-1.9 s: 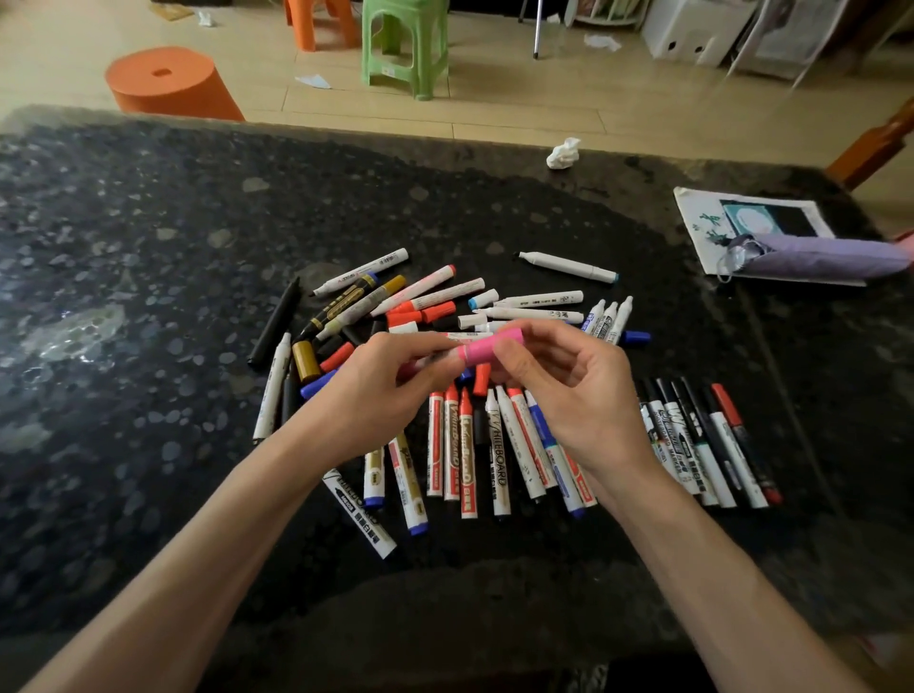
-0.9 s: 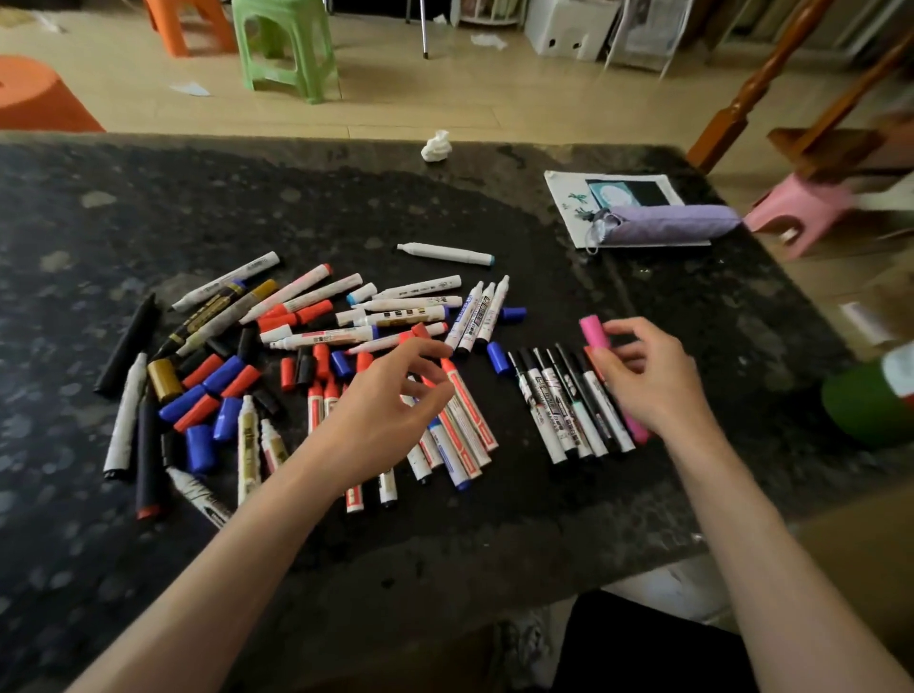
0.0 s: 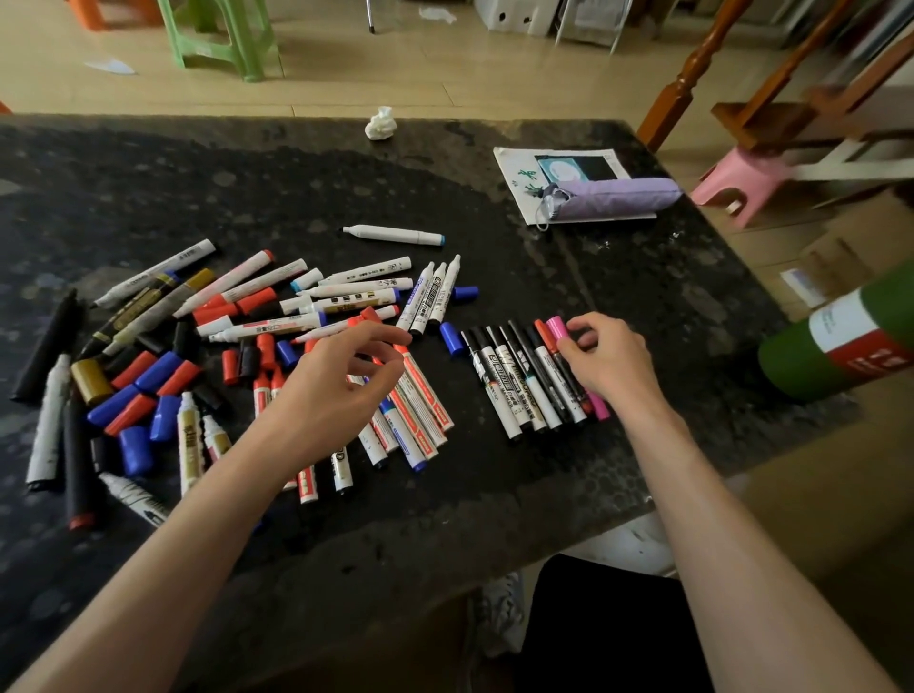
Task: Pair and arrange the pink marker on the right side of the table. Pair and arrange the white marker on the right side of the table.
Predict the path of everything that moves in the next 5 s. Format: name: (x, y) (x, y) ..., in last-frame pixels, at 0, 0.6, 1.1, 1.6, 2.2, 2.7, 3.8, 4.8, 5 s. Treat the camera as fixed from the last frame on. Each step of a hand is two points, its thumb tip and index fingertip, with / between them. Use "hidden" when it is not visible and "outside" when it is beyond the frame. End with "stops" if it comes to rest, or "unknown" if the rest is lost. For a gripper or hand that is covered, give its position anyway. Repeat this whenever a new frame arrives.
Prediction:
white marker: (446, 291) (446, 291) (446, 291) (446, 291) (408, 263) (160, 303) (204, 361) (163, 326) (156, 325)
black marker cap: hidden hidden hidden hidden hidden hidden (286, 335) (325, 360) hidden
left hand: (401, 359)/(412, 335) (367, 343)/(383, 326) (329, 338)/(346, 317) (329, 333)/(347, 314) (303, 323)/(320, 305) (169, 302)/(198, 320) (212, 359)/(240, 349) (150, 329)/(171, 336) (154, 324)/(169, 340)
right hand: (562, 334)/(570, 321) (547, 330)/(562, 308) (529, 317)/(541, 291) (443, 303)/(453, 306) (404, 285)/(414, 300) (301, 406)/(300, 367) (293, 349)/(288, 321) (311, 368)/(307, 349) (272, 392)/(268, 375)

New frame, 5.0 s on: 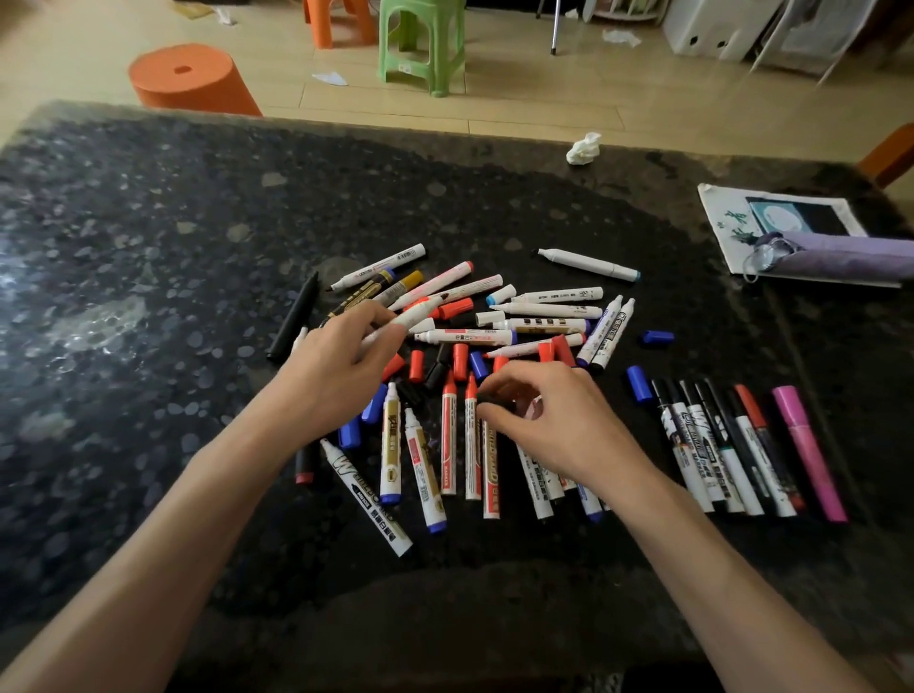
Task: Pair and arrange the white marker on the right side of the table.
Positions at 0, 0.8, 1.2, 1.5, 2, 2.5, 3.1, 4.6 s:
white marker: (400, 323) (357, 304) (351, 335) (372, 342) (386, 350) (388, 348) (387, 345) (675, 455)
black marker cap: (443, 357) (436, 352) (441, 349) (459, 337) (466, 348) (460, 341) (453, 340) (657, 388)
left hand: (398, 322)/(403, 337) (361, 304)/(367, 318) (359, 341)/(374, 330) (377, 341)/(398, 331) (396, 347)/(416, 341) (395, 349)/(417, 339) (409, 341)/(427, 331) (513, 369)/(531, 349)
right hand: (477, 405)/(474, 387) (403, 389)/(414, 375) (430, 355)/(444, 345) (466, 346)/(451, 319) (457, 362)/(448, 335) (473, 352)/(467, 332) (465, 353)/(453, 323) (645, 399)/(667, 415)

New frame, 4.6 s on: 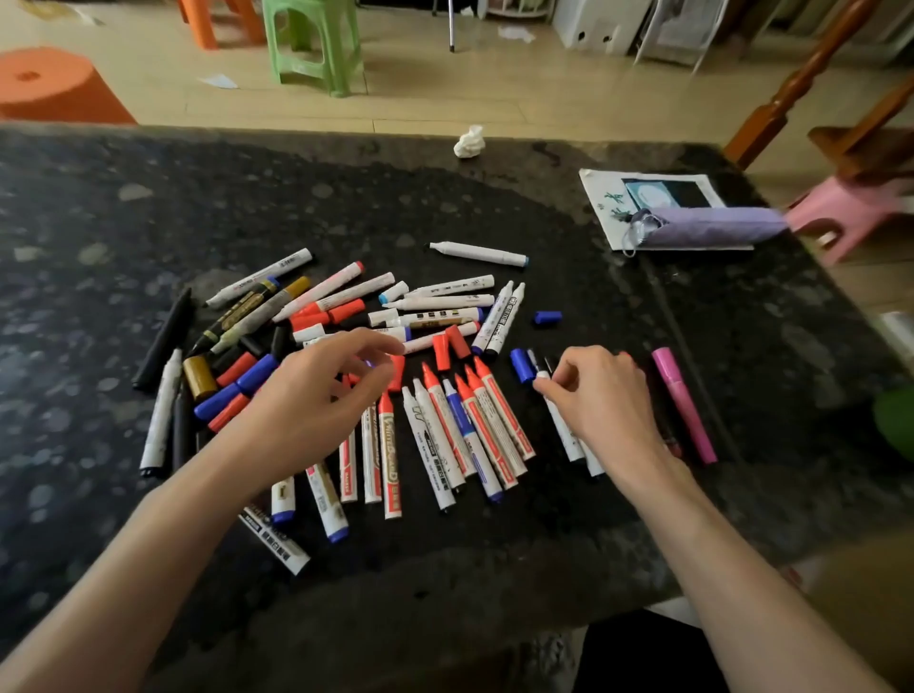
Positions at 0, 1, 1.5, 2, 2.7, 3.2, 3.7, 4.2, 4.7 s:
white marker: (507, 319) (507, 319) (506, 316) (293, 332) (190, 354) (217, 356) (234, 358) (216, 334) (196, 328)
black marker cap: hidden hidden hidden hidden (323, 361) (321, 341) (320, 343) (376, 332) (330, 356)
left hand: (389, 364)/(408, 343) (332, 343)/(352, 328) (324, 337)/(346, 323) (309, 307)/(327, 345) (207, 353)/(227, 343) (236, 357)/(263, 345) (264, 354)/(292, 336) (221, 335)/(244, 331) (209, 325)/(229, 315)
right hand: (536, 376)/(556, 389) (522, 348)/(524, 335) (486, 316)/(521, 339) (313, 365)/(311, 362) (317, 396)/(314, 384) (327, 350)/(311, 320) (320, 348)/(305, 319) (346, 338)/(340, 324) (317, 360)/(318, 337)

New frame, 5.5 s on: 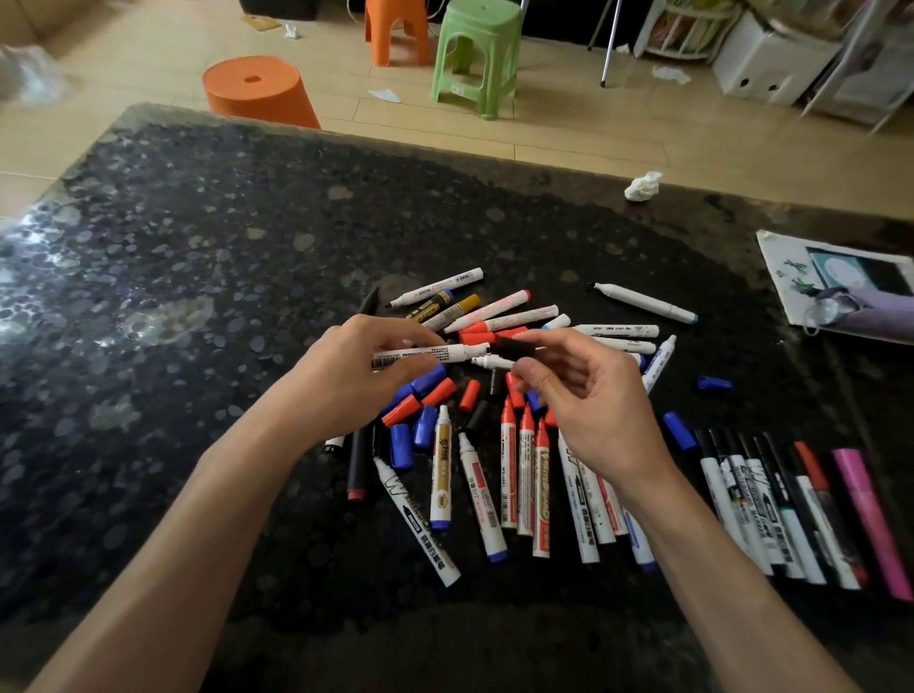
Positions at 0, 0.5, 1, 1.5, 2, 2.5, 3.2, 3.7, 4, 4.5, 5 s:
white marker: (428, 354) (439, 362) (532, 363) (726, 500) (714, 513) (710, 497) stops
white marker: (578, 500) (578, 500) (578, 500) (578, 500) (578, 500) (578, 500) (492, 413) (408, 353) (399, 359) (427, 372) (457, 379)
black marker cap: (511, 349) (503, 360) (597, 331) (705, 425) (693, 440) stops
black marker cap: hidden hidden hidden hidden hidden hidden hidden (497, 381) (497, 381) (517, 357) (526, 371)
left hand: (431, 353)/(448, 346) (448, 358)/(473, 351) (533, 374)/(545, 336) (578, 399)/(592, 370) (512, 365)/(531, 349) (511, 366)/(528, 348) (514, 369)/(511, 402) (414, 340)/(412, 380) (409, 346)/(419, 366) (440, 369)/(458, 359) (476, 379)/(493, 369)
right hand: (523, 364)/(515, 333) (508, 369)/(495, 345) (568, 339)/(553, 332) (695, 434)/(721, 440) (686, 446)/(706, 463) (579, 475)/(601, 477) (501, 398)/(489, 406) (490, 378)/(503, 359) (486, 376)/(505, 356) (525, 354)/(524, 331) (533, 387)/(534, 353)

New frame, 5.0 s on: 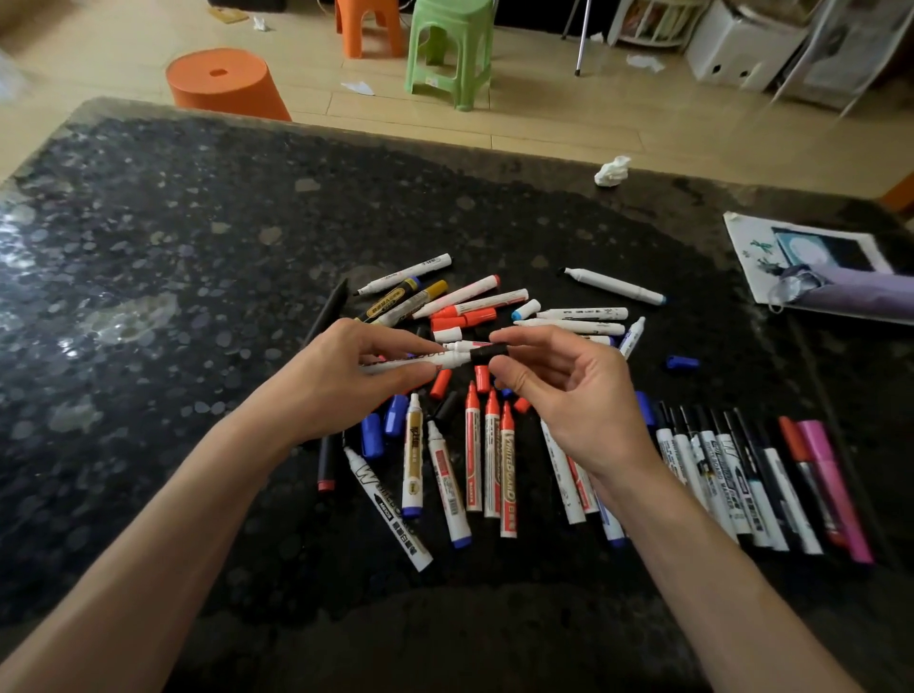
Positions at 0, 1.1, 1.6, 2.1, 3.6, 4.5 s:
white marker: (417, 363) (471, 371) (680, 473) (669, 484) (657, 470) (657, 470)
white marker: (563, 474) (563, 474) (563, 474) (563, 474) (515, 473) (345, 316)
black marker cap: (488, 353) (533, 349) (671, 395) (648, 412) stops
left hand: (440, 364)/(457, 353) (500, 363)/(510, 357) (553, 383)/(564, 356) (527, 367)/(541, 354) (456, 335)/(479, 327) (353, 307)/(365, 338)
right hand: (497, 369)/(496, 335) (514, 352)/(507, 344) (663, 401)/(679, 384) (646, 401)/(645, 384) (497, 458)/(521, 473) (467, 354)/(464, 337)

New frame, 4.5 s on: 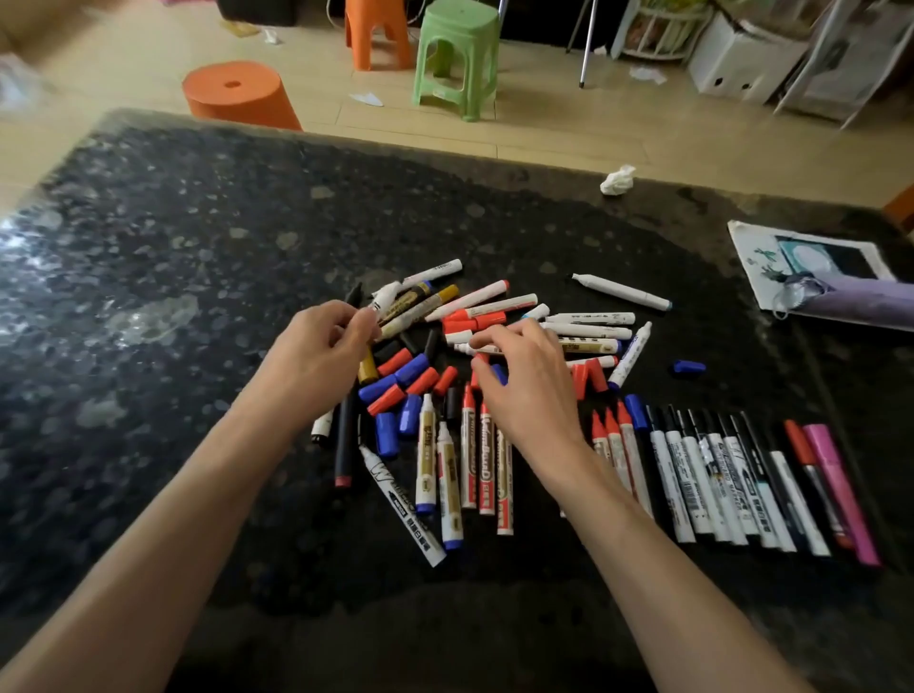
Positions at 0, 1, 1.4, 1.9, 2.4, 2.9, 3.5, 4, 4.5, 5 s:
white marker: (364, 317) (310, 330) (365, 341) (420, 358) (430, 354) (423, 357) (384, 354) (377, 354) (383, 356) (390, 351)
black marker cap: (433, 344) (413, 333) (466, 325) (496, 354) (506, 350) (494, 342) (528, 393) hidden hidden hidden
black marker cap: (451, 403) (451, 403) (451, 403) (451, 403) (451, 403) (451, 403) (451, 403) (451, 403) (458, 372) (475, 341)
left hand: (371, 309)/(381, 339) (328, 321)/(333, 330) (386, 340)/(398, 339) (440, 358)/(458, 352) (444, 352)/(463, 355) (414, 346)/(419, 390) (396, 353)/(403, 358) (391, 361)/(398, 350) (397, 360)/(403, 356) (402, 358)/(413, 353)
right hand: (479, 356)/(475, 339) (421, 339)/(427, 314) (470, 332)/(474, 309) (492, 367)/(489, 337) (504, 364)/(500, 338) (499, 346)/(492, 320) (498, 405)/(496, 377) (440, 406)/(458, 364) (468, 362)/(464, 343) (493, 339)/(491, 325)

